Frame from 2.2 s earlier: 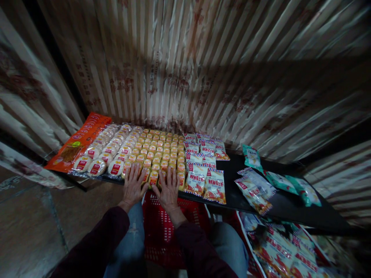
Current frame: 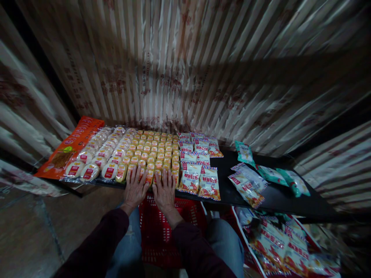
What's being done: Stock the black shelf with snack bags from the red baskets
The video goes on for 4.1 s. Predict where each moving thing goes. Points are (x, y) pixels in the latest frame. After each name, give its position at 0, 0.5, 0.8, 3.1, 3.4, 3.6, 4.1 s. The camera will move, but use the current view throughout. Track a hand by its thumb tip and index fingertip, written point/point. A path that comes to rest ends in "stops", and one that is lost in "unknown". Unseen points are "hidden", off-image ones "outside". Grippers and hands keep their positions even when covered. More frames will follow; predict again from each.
empty red basket: (167, 228) (167, 228) (167, 228) hidden (172, 232) (175, 243) (178, 242)
left hand: (147, 183)/(148, 171) (147, 184)/(147, 171) (147, 195)/(151, 183) unknown
right hand: (154, 185)/(156, 172) (156, 187)/(156, 174) (159, 207)/(158, 193) unknown

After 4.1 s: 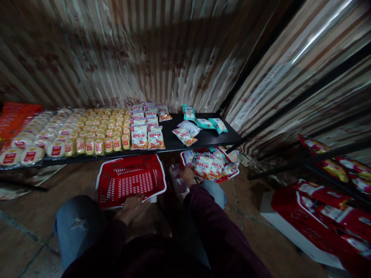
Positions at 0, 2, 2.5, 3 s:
empty red basket: (131, 181) (139, 180) stops
red basket full of snack bags: (210, 164) (217, 168) (213, 166) (210, 168)
left hand: (147, 200)/(143, 197) (191, 177)/(189, 169) (196, 184)/(196, 177) (195, 187)/(194, 180)
right hand: (183, 170)/(185, 165) (207, 164)/(210, 155) (203, 163)/(207, 158) (202, 165)/(205, 160)

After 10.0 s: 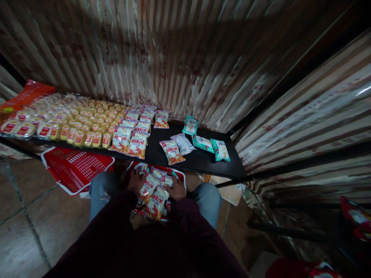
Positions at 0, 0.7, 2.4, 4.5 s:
striped-edge shrimp snack bag: (172, 151) (172, 151) (168, 152) (167, 165)
right hand: (167, 185)/(174, 175) (172, 181)/(175, 172) (173, 151)/(172, 149) (172, 168)/(172, 162)

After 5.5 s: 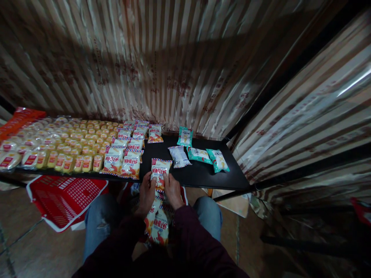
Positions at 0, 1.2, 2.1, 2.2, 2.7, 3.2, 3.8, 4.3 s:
striped-edge shrimp snack bag: (160, 174) (157, 146) (155, 142) (155, 141) (154, 141) (154, 141) (153, 144) (153, 144)
left hand: (154, 178)/(152, 173) (155, 153)/(153, 146) (154, 149)/(153, 143) (155, 149)/(153, 143) (154, 148)/(152, 142) (155, 148)/(154, 142) (163, 158)/(163, 151) (176, 170)/(178, 161)
right hand: (165, 175)/(163, 179) (164, 149)/(161, 149) (162, 138)/(165, 137) (162, 137)/(165, 136) (160, 136)/(160, 137) (159, 137)/(162, 136) (165, 151)/(166, 146) (180, 162)/(182, 156)

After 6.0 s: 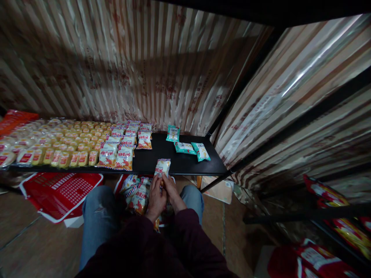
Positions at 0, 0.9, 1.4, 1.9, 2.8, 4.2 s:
striped-edge shrimp snack bag: (162, 171) (160, 177) (159, 179) (157, 179) (153, 178) (147, 181)
left hand: (161, 190)/(162, 178) (155, 178)/(156, 180) (154, 180)/(154, 182) (150, 180)/(152, 182) (151, 178)/(151, 176) unknown

